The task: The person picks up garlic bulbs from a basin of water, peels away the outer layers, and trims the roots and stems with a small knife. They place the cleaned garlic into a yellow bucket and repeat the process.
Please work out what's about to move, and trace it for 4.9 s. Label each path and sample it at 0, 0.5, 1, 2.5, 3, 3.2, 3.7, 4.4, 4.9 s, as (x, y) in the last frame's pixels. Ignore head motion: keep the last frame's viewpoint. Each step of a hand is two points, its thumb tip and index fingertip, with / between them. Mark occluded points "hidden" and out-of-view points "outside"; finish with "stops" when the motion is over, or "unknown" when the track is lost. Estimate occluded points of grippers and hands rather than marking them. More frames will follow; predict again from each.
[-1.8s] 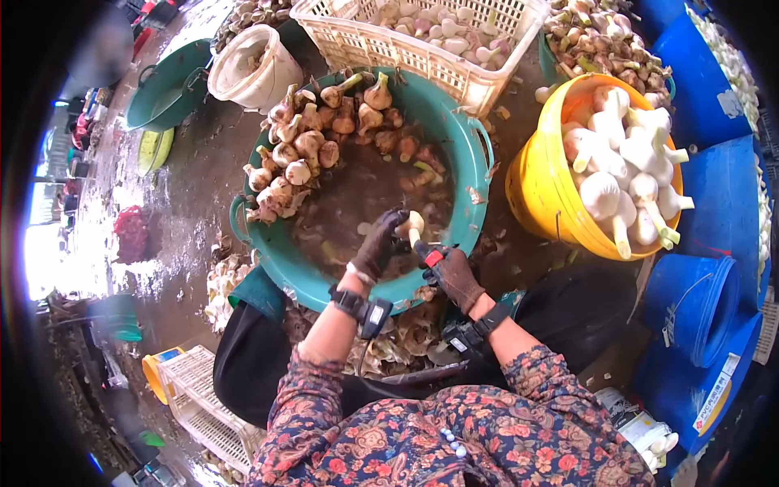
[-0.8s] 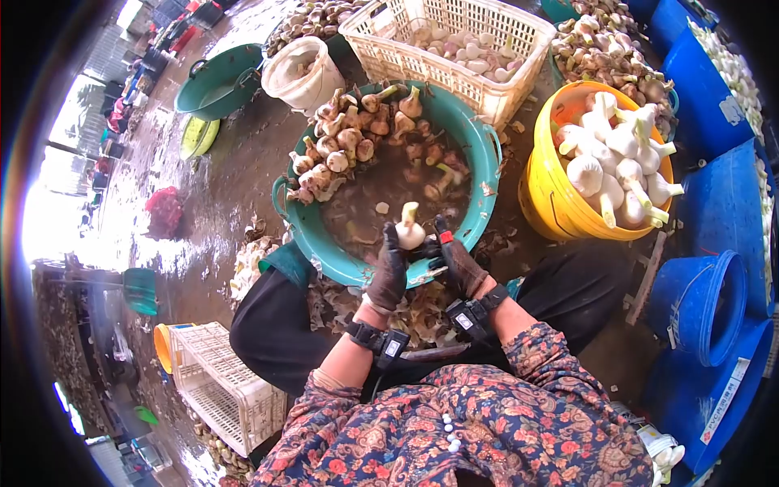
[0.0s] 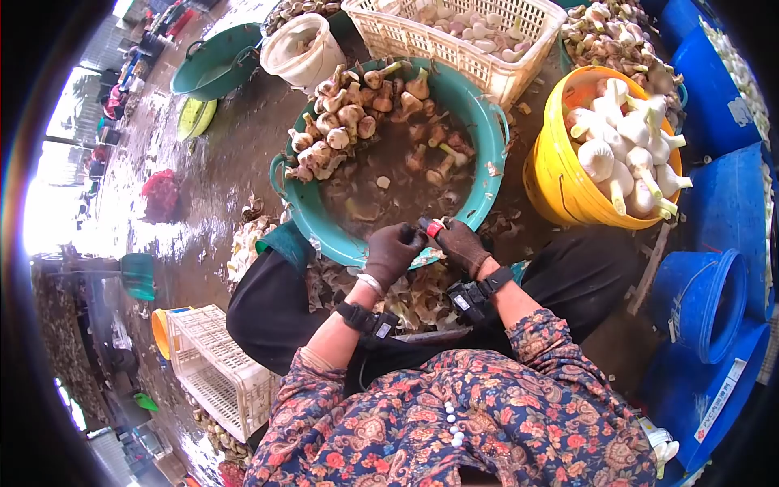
small knife with red and black handle: (433, 229) (426, 245) (469, 206) (456, 194) (453, 214) (465, 215) (449, 223) (446, 235) (441, 248)
garlic bulb: (409, 220) (406, 226) (447, 211) hidden hidden hidden hidden hidden hidden
pink-streaked garlic bulb: hidden hidden hidden (435, 191) (418, 207) (433, 213) (439, 243) (409, 222) (408, 244)
left hand: (422, 238)/(417, 235) (407, 241)/(404, 221) (388, 321)/(385, 311) (443, 205)/(435, 181) (424, 219)/(420, 195) (440, 232)/(429, 205) (423, 251)/(426, 231) (397, 232)/(400, 227) (398, 246)/(398, 236)
right hand: (426, 232)/(427, 227) (417, 237)/(414, 219) (461, 192)/(459, 212) (451, 182)/(460, 197) (442, 203)/(439, 218) (455, 200)/(434, 212) (438, 223)/(428, 234) (427, 226)/(416, 213) (419, 246)/(408, 233)

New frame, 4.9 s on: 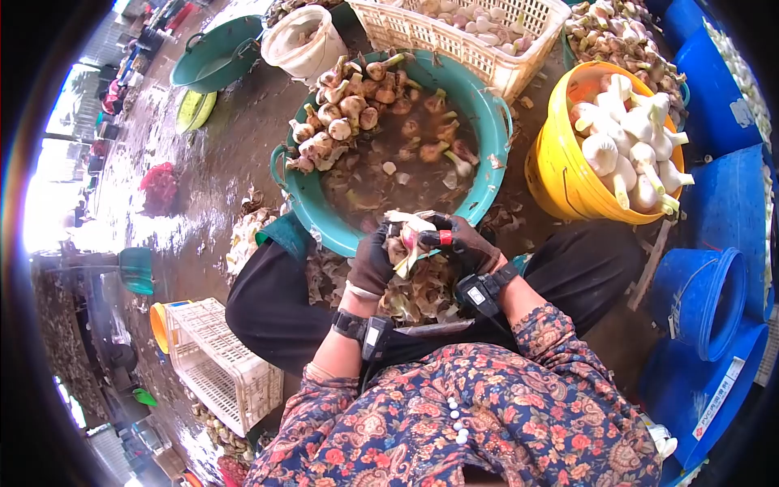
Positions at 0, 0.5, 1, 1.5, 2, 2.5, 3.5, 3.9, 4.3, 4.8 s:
small knife with red and black handle: (444, 239) (443, 234) (443, 237) (463, 216) (461, 222) (455, 217) (454, 217) (456, 219) (451, 223) (463, 216)
pink-streaked garlic bulb: (411, 235) (422, 227) (421, 235) (432, 210) (434, 228) (426, 230) (430, 220) (430, 222) (428, 223) (434, 215)
left hand: (401, 236)/(401, 227) (414, 239)/(415, 247) (403, 239)/(408, 244) (402, 235)/(385, 211) (430, 256)/(420, 249) (421, 238)/(425, 218) (430, 223)/(418, 230) (406, 226)/(406, 237) (414, 227)/(410, 233) (426, 231)/(419, 229)
right hand: (423, 237)/(411, 223) (428, 228)/(419, 209) (423, 234)/(415, 225) (453, 206)/(427, 205) (446, 213)/(429, 216) (440, 209)/(426, 221) (449, 203)/(451, 214) (449, 203)/(448, 212) (446, 207)/(447, 217) (457, 201)/(451, 215)

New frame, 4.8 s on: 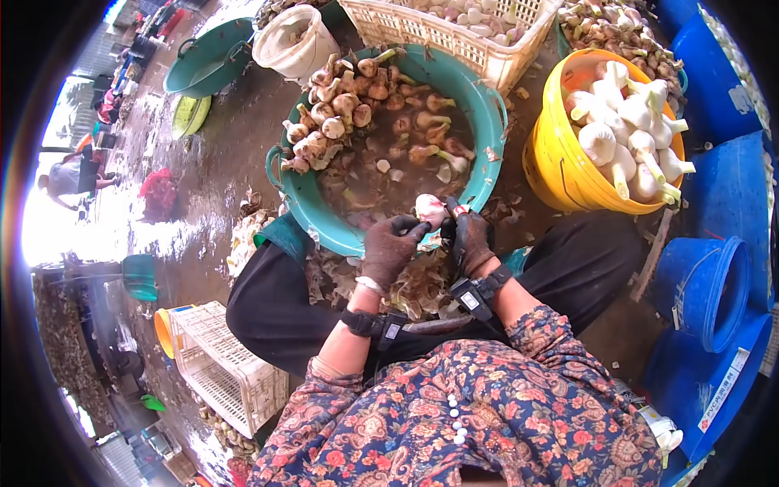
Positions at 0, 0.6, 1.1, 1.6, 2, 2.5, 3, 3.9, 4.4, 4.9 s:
small knife with red and black handle: (459, 211) (456, 215) (456, 215) (453, 218) (512, 121) (468, 192) (477, 206) (456, 218) (454, 218) (439, 246)
pink-streaked garlic bulb: (430, 211) (427, 217) (429, 216) (427, 226) (445, 67) hidden hidden hidden hidden hidden
left hand: (422, 228)/(414, 226) (392, 226)/(389, 238) (425, 234)/(419, 225) (395, 218)/(390, 222) (404, 158)/(388, 146) (431, 184)/(425, 172) (458, 188)/(453, 182) (431, 236)/(425, 212) (426, 236)/(427, 215) (407, 231)/(412, 227)
right hand: (452, 196)/(447, 210) (448, 204)/(437, 210) (447, 208)/(447, 218) (443, 214)/(439, 223) (494, 109)/(463, 113) (462, 172)/(452, 195) (471, 193)/(462, 205) (446, 207)/(441, 223) (441, 205)/(422, 216) (423, 239)/(419, 218)

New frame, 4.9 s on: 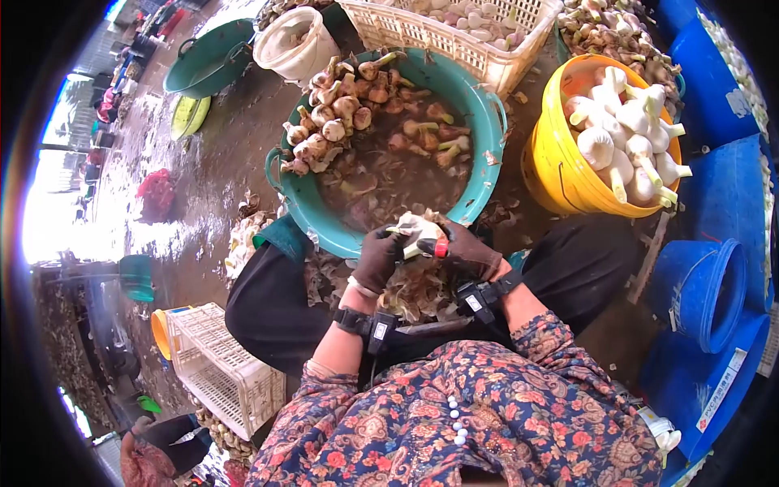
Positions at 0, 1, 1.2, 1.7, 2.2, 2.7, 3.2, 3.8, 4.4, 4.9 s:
small knife with red and black handle: (439, 248) (476, 212) (468, 209) (536, 157) (449, 205) (452, 214) (441, 216) (442, 217) (431, 255) (436, 239)
large white garlic bulb: (420, 234) (451, 217) (441, 213) (639, 101) (623, 79) stops
purplish garlic bulb: hidden hidden hidden hidden (432, 204) (414, 214) (426, 231) (429, 241) (411, 241) (422, 254)
left hand: (408, 234)/(412, 229) (296, 261)/(313, 253) (374, 266)/(372, 253) (413, 150)/(402, 131) (439, 220)/(438, 198) (418, 227)/(417, 209) (412, 239)/(416, 214) (406, 246)/(410, 229) (395, 243)/(398, 236) (401, 258)/(399, 252)
right hand: (423, 242)/(420, 221) (464, 211)/(448, 206) (453, 208)/(448, 207) (541, 152)/(496, 151) (441, 192)/(449, 205) (439, 202)/(429, 211) (429, 226)/(423, 222) (418, 237)/(421, 247) (408, 239)/(400, 236) (430, 269)/(411, 240)

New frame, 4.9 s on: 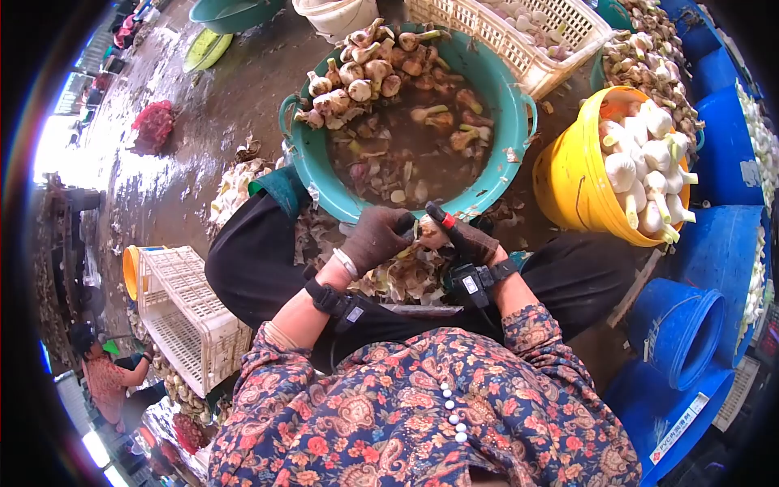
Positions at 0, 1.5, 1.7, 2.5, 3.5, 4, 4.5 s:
small knife with red and black handle: (448, 220) (415, 238) (462, 198) (509, 158) (478, 196) (456, 209) (458, 221)
purplish garlic bulb: (431, 233) (404, 212) (429, 212) outside hidden hidden hidden
garlic bulb with long green stem: hidden hidden hidden hidden (444, 191) (444, 227) (436, 218)
left hand: (410, 232)/(409, 225) (395, 203)/(402, 200) (378, 206)/(387, 199) (426, 127)/(419, 102) (454, 211)/(444, 179) (427, 224)/(437, 213) (402, 187)/(402, 175)
right hand: (434, 249)/(422, 216) (411, 233)/(419, 217) (447, 196)/(436, 194) (508, 136)/(479, 151) (469, 179)/(444, 192) (441, 214)/(432, 209) (441, 214)/(428, 198)

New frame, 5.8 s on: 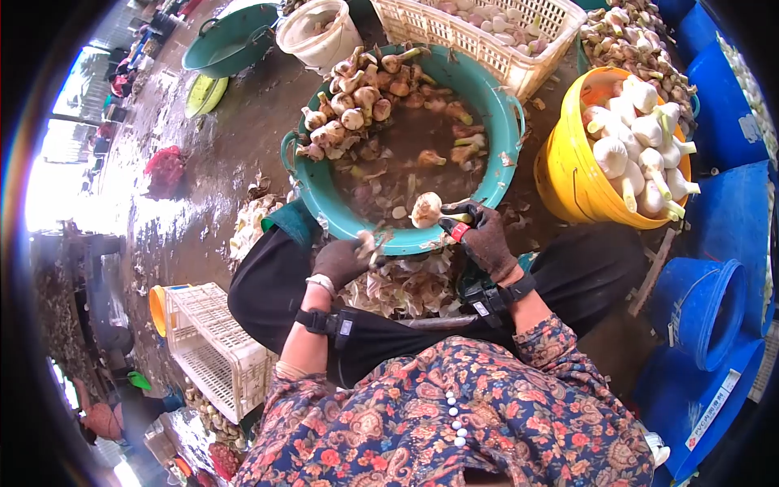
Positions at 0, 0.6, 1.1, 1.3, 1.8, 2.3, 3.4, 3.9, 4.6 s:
small knife with red and black handle: (458, 230) (448, 241) (441, 248) (445, 248) (447, 244) (454, 243) (459, 190) (453, 197) (423, 253)
garlic bulb with long green stem: (426, 211) (419, 221) (415, 228) (406, 231) (414, 226) (410, 238) hidden hidden hidden
garlic bulb: hidden hidden hidden hidden hidden hidden (441, 188) (420, 197) (411, 239)
left hand: (373, 257)/(360, 250) (372, 237)/(365, 234) (412, 212)/(420, 208) (395, 205)/(408, 208) (401, 230)/(399, 228) (379, 243)/(367, 249) (452, 201)/(449, 179) (423, 204)/(423, 188) (408, 239)/(401, 225)
right hand: (445, 223)/(444, 213) (435, 233)/(437, 222) (435, 244)/(428, 226) (430, 243)/(423, 227) (444, 238)/(431, 224) (435, 238)/(431, 220) (449, 179)/(459, 189) (445, 185)/(433, 194) (401, 254)/(391, 228)

